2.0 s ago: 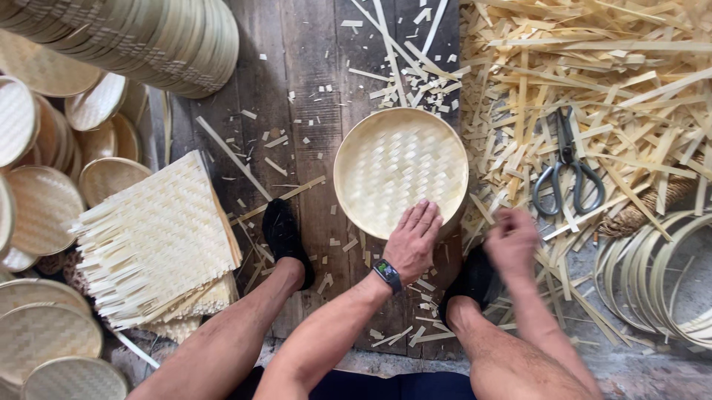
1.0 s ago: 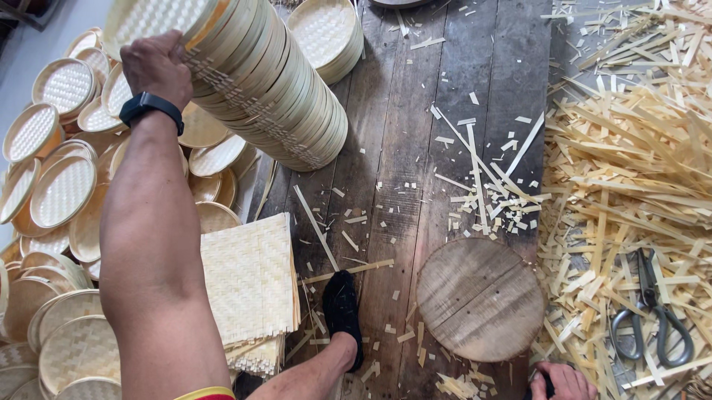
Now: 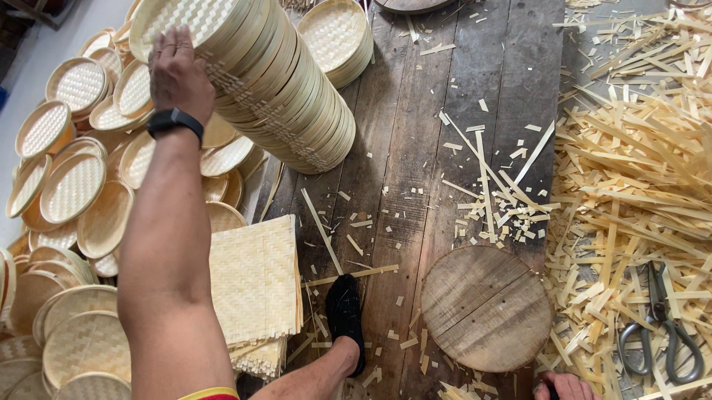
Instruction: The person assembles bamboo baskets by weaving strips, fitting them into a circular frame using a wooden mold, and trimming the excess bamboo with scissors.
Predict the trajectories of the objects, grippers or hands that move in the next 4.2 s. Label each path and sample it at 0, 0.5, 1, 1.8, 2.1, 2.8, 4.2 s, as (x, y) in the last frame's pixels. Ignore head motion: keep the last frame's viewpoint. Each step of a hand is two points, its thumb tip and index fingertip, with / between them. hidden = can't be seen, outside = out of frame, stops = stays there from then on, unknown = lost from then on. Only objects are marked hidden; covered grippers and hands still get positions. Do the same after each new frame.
round woven bamboo tray: (187, 16) (178, 33) hidden hidden hidden hidden hidden
woven bamboo mat: (245, 282) (229, 284) (235, 288) (491, 282) (515, 310) (512, 299) (533, 290)
left hand: (198, 57)/(191, 32) (302, 268)/(274, 269) (289, 269)/(286, 269) (462, 349)/(460, 350) (480, 381)/(484, 360) (437, 290)/(423, 274) (486, 378)/(519, 330)
right hand: (543, 370)/(548, 373) (544, 376)/(548, 365) (550, 379)/(554, 371) (571, 369)/(565, 358) (564, 345)/(564, 338) (568, 334)/(573, 333) outside

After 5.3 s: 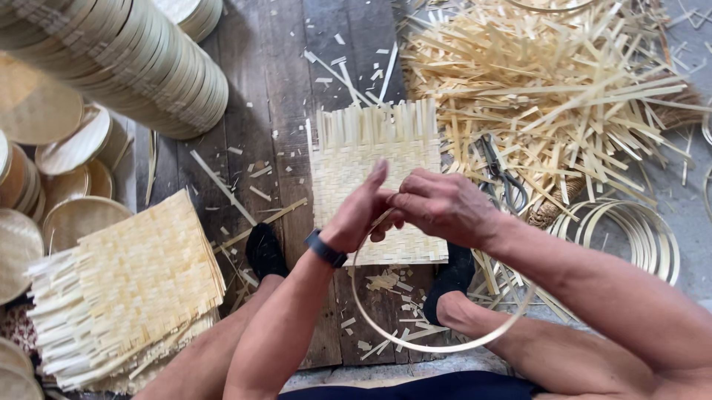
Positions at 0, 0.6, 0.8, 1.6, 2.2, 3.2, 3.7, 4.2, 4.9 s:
thin bamboo hoop: (442, 272) (426, 223) (395, 192) (397, 217) (394, 200) (379, 199) stops
left hand: (376, 165)/(394, 209) (340, 165)/(363, 182) (310, 160)/(328, 168) (332, 174)/(329, 192) (313, 167)/(317, 186) (324, 201)/(319, 192) (323, 205)/(322, 196) stops
right hand: (396, 212)/(395, 198) (411, 171)/(417, 157) (472, 133)/(455, 140) (451, 156)/(471, 182) (464, 146)/(462, 174) (429, 188)/(431, 180) (430, 192)/(432, 187) stops

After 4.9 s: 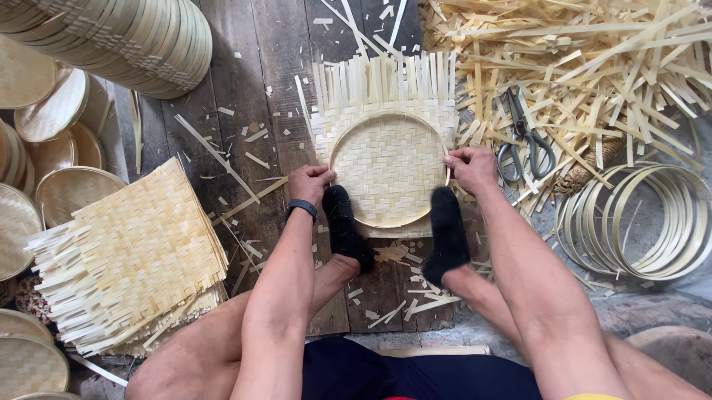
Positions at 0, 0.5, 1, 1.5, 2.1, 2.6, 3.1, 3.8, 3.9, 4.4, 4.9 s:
woven bamboo mat: (386, 153) (387, 135) (395, 139) (394, 141) (386, 162) (384, 170) (384, 168) (382, 164) (382, 164) (388, 168) (400, 151)
thin bamboo hoop: (388, 171) (394, 169) (393, 164) (394, 167) (386, 170) (385, 175) (384, 172) (382, 169) (382, 169) (387, 174) (399, 155)
left hand: (332, 174)/(327, 168) (357, 139)/(347, 129) (382, 110)/(381, 109) (382, 109)/(381, 109) (382, 111)/(379, 119) (383, 112)/(375, 123) (353, 120)/(350, 138) (314, 150)/(316, 154) (311, 155)/(311, 157) (329, 161)/(328, 162) (304, 144)/(327, 148)
right hand: (447, 160)/(449, 157) (385, 197)/(389, 157) (365, 223)/(360, 183) (377, 222)/(367, 185) (396, 106)/(396, 109) (418, 108)/(417, 128) (418, 109)/(417, 127) (507, 98)/(505, 114) (528, 95)/(538, 109) (444, 178)/(452, 172) (492, 129)/(468, 132)

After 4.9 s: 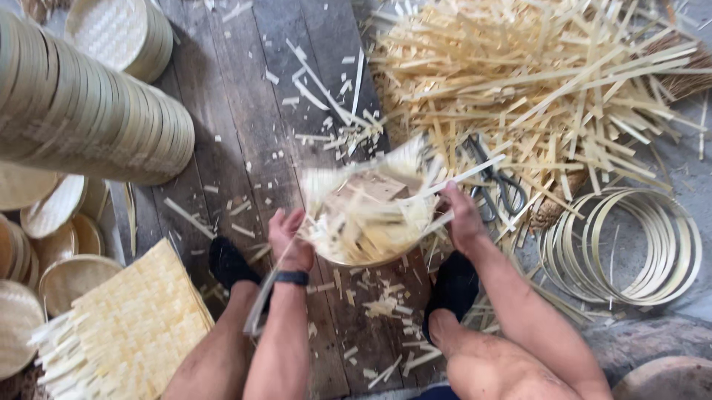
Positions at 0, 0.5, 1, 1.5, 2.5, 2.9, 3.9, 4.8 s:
woven bamboo mat: (369, 213) (369, 227) (370, 224) (377, 231) (373, 219) (372, 223) (370, 233) (364, 234)
thin bamboo hoop: (369, 217) (369, 225) (370, 220) (376, 228) (378, 219) (378, 223) (376, 231) (368, 237)
round wooden mold: (373, 194) (371, 221) (370, 217) (376, 226) (380, 219) (379, 223) (377, 231) (369, 237)
dark metal scissors: (491, 180) (491, 180) (491, 180) (488, 185) (446, 218) (441, 210) (439, 208) (451, 213)
long loose bamboo strip: hidden (390, 199) (484, 100) (481, 124) stops
left hand: (278, 216)/(301, 216) (382, 231)/(343, 196) (398, 248)/(366, 189) (387, 266)/(389, 207) (396, 246)/(380, 190) (390, 252)/(386, 195) (373, 264)/(396, 211) (398, 247)/(341, 210)
right hand: (452, 185)/(433, 187) (413, 211)/(417, 221) (523, 148)/(514, 143) (489, 214)/(505, 195) (451, 229)/(471, 232) (451, 213)/(468, 214) (459, 209)/(471, 207) (467, 218)/(481, 213)

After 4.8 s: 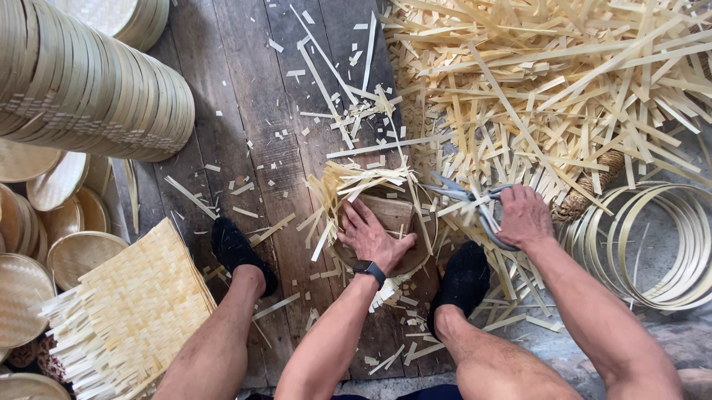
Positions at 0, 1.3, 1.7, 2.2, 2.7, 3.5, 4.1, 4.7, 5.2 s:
dark metal scissors: (473, 202) (459, 196) (458, 199) (457, 203) (456, 207) (458, 200) (459, 199) (452, 203) (442, 199)
left hand: (412, 239)/(352, 198) (414, 254)/(391, 198) (412, 240)/(367, 194) (405, 253)/(383, 192) (395, 265)/(396, 198) (410, 255)/(399, 199) (419, 251)/(399, 199) (405, 266)/(410, 210) (409, 257)/(377, 193)
right hand: (491, 209)/(507, 204) (471, 192)/(476, 194) (473, 198)/(470, 193) (486, 173)/(471, 182) (479, 171)/(464, 177) (467, 201)/(482, 178) (472, 210)/(491, 201) (464, 201)/(479, 197) (474, 194)/(471, 186)

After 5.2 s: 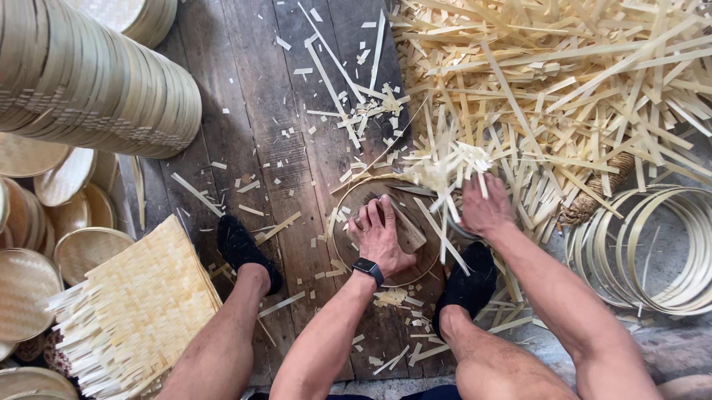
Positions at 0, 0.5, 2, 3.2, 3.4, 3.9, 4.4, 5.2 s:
woven bamboo mat: (386, 228) hidden hidden hidden hidden hidden hidden (400, 157)
thin bamboo hoop: (386, 231) (386, 231) (385, 248) (390, 225) (392, 213) (398, 203) (397, 202) (400, 158)
round wooden mold: (387, 231) (387, 231) (385, 250) (389, 225) (391, 210) (397, 201) (396, 199) (406, 172)
dark metal scissors: (447, 200) (435, 192) (588, 199) stops
left hand: (412, 259)/(381, 195) (400, 269)/(399, 198) (413, 202)/(402, 197) (348, 190)/(343, 191) (338, 193)/(345, 197) (354, 216)/(365, 217) (385, 233)/(387, 229) (382, 200)/(372, 170)
right hand: (478, 197)/(475, 188) (473, 186)/(473, 183) (428, 236)/(433, 234) (441, 215)/(443, 220) (453, 209)/(447, 217) (449, 206)/(450, 210) (442, 223)/(451, 199) (389, 203)/(430, 163)

